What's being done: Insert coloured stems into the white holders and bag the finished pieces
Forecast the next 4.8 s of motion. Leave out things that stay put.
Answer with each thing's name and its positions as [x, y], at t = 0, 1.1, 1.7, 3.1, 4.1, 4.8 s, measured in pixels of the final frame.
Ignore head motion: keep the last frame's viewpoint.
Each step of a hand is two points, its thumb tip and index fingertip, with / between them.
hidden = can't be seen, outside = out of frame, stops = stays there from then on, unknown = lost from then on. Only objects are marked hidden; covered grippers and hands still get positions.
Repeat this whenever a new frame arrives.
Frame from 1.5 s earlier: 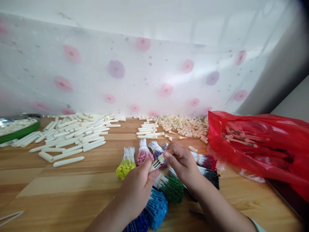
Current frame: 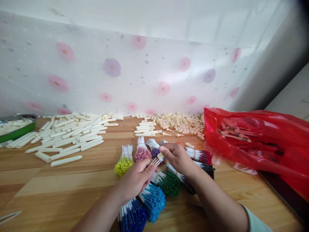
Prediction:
white slotted holder filled with coloured stems: [155, 162] [154, 163] [151, 169] [244, 134] [235, 138] [235, 138]
white slotted holder: [145, 135] [145, 135] [145, 135] [145, 135] [145, 135] [124, 140]
left hand: [157, 163]/[156, 173] [157, 162]/[159, 172] [155, 161]/[157, 168] [146, 151]/[145, 153] [116, 140]/[116, 141] [121, 144]/[122, 146]
right hand: [159, 147]/[165, 159] [159, 147]/[163, 154] [154, 162]/[153, 152] [263, 132]/[260, 132] [157, 131]/[157, 129] [128, 143]/[129, 139]

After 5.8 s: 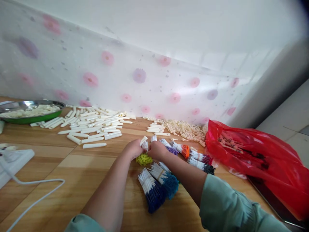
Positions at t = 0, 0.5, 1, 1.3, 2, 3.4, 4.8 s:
white slotted holder: [141, 141] [141, 141] [140, 141] [140, 134] [155, 149] [164, 154] [140, 138]
yellow-tipped stem: hidden hidden [151, 154] [163, 156] [170, 153] [177, 147] hidden
right hand: [148, 152]/[150, 150] [147, 151]/[150, 149] [156, 157]/[156, 158] [176, 158]/[174, 160] [177, 146]/[175, 145] [182, 149]/[181, 149] [170, 146]/[168, 149]

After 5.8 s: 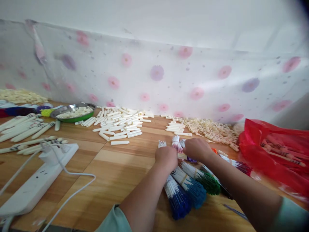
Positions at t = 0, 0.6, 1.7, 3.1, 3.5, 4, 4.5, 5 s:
white slotted holder: [180, 156] [188, 159] [196, 165] [198, 155] [199, 154] [199, 155] [198, 156] [202, 156]
pink-tipped stem: hidden [200, 158] [233, 161] [200, 155] [200, 154] [200, 156] [199, 156] hidden
left hand: [177, 159]/[173, 156] [189, 159]/[192, 164] [207, 165]/[203, 168] [203, 158]/[193, 153] [202, 158]/[192, 154] [202, 158]/[193, 153] [200, 159]/[193, 154] [207, 160]/[198, 158]
right hand: [187, 148]/[188, 150] [200, 160]/[199, 162] [236, 173]/[245, 160] [206, 154]/[208, 158] [210, 153]/[209, 157] [208, 155]/[208, 160] [207, 156]/[207, 161] [215, 157]/[211, 161]

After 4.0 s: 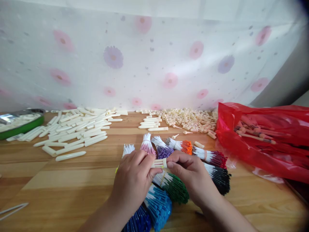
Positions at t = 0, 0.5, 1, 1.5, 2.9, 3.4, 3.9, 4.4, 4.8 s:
white slotted holder: [158, 164] [158, 164] [158, 166] [164, 188] [163, 180] [161, 177] [152, 164] [163, 169] [164, 167]
metal tweezers: hidden [202, 215] [202, 215] [208, 215] [221, 208] [255, 216] [186, 230] stops
left hand: [161, 167]/[155, 159] [161, 167]/[155, 160] [164, 171]/[160, 165] [159, 199]/[173, 188] [163, 191]/[168, 179] [159, 183]/[165, 172] [150, 163]/[156, 162] [155, 168]/[166, 156] [158, 168]/[167, 158]
right hand: [166, 162]/[167, 169] [166, 163]/[168, 169] [171, 167]/[167, 172] [222, 222]/[213, 219] [195, 201]/[202, 205] [225, 205]/[237, 203] [194, 208]/[193, 214] [167, 149]/[168, 150] [169, 146]/[168, 147]

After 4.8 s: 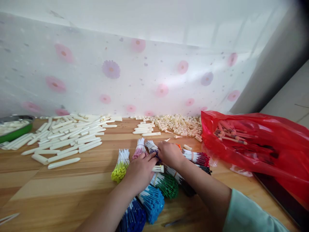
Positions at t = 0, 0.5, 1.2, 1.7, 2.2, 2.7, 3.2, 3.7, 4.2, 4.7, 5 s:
white slotted holder: [157, 169] [142, 163] [144, 173] [145, 178] [151, 173] [155, 172] [156, 166] [153, 162] [174, 162] [176, 160] [171, 155]
purple-tipped stem: hidden [159, 160] [158, 165] [162, 168] [167, 173] [160, 172] [156, 166] hidden hidden hidden hidden
orange-tipped stem: hidden hidden hidden hidden hidden hidden hidden hidden hidden [187, 147] [184, 158]
left hand: [151, 170]/[159, 160] [147, 162]/[152, 159] [154, 169]/[157, 166] [158, 172]/[156, 170] [158, 176]/[158, 168] [157, 175]/[156, 166] [154, 170]/[157, 156] [151, 166]/[152, 157] [168, 165]/[173, 158] [175, 164]/[173, 157] [166, 157]/[172, 156]
right hand: [161, 149]/[161, 151] [172, 159]/[172, 164] [165, 161]/[163, 163] unknown

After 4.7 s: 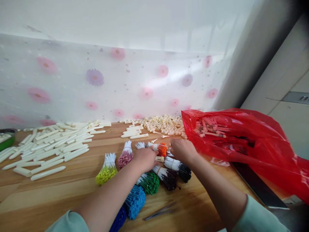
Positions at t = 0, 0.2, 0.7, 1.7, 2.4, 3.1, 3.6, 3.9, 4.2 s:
white slotted holder: [159, 159] [150, 155] [119, 164] [124, 178] [131, 168] [133, 165] [143, 168] [178, 164] [181, 161]
orange-tipped stem: [169, 146] [163, 156] [130, 163] [128, 176] [130, 167] [131, 166] hidden hidden hidden
left hand: [158, 163]/[157, 157] [146, 157]/[152, 156] [131, 164]/[131, 171] [134, 174]/[135, 172] [132, 170]/[135, 162] [131, 166]/[134, 162] [139, 168]/[142, 167] [175, 169]/[178, 162] [184, 167]/[182, 158]
right hand: [172, 147]/[173, 148] [169, 157]/[168, 160] [135, 162]/[132, 157] [133, 184]/[133, 177] [138, 167]/[135, 168] [152, 152]/[148, 152] [184, 152]/[185, 152] [183, 153]/[184, 149] unknown

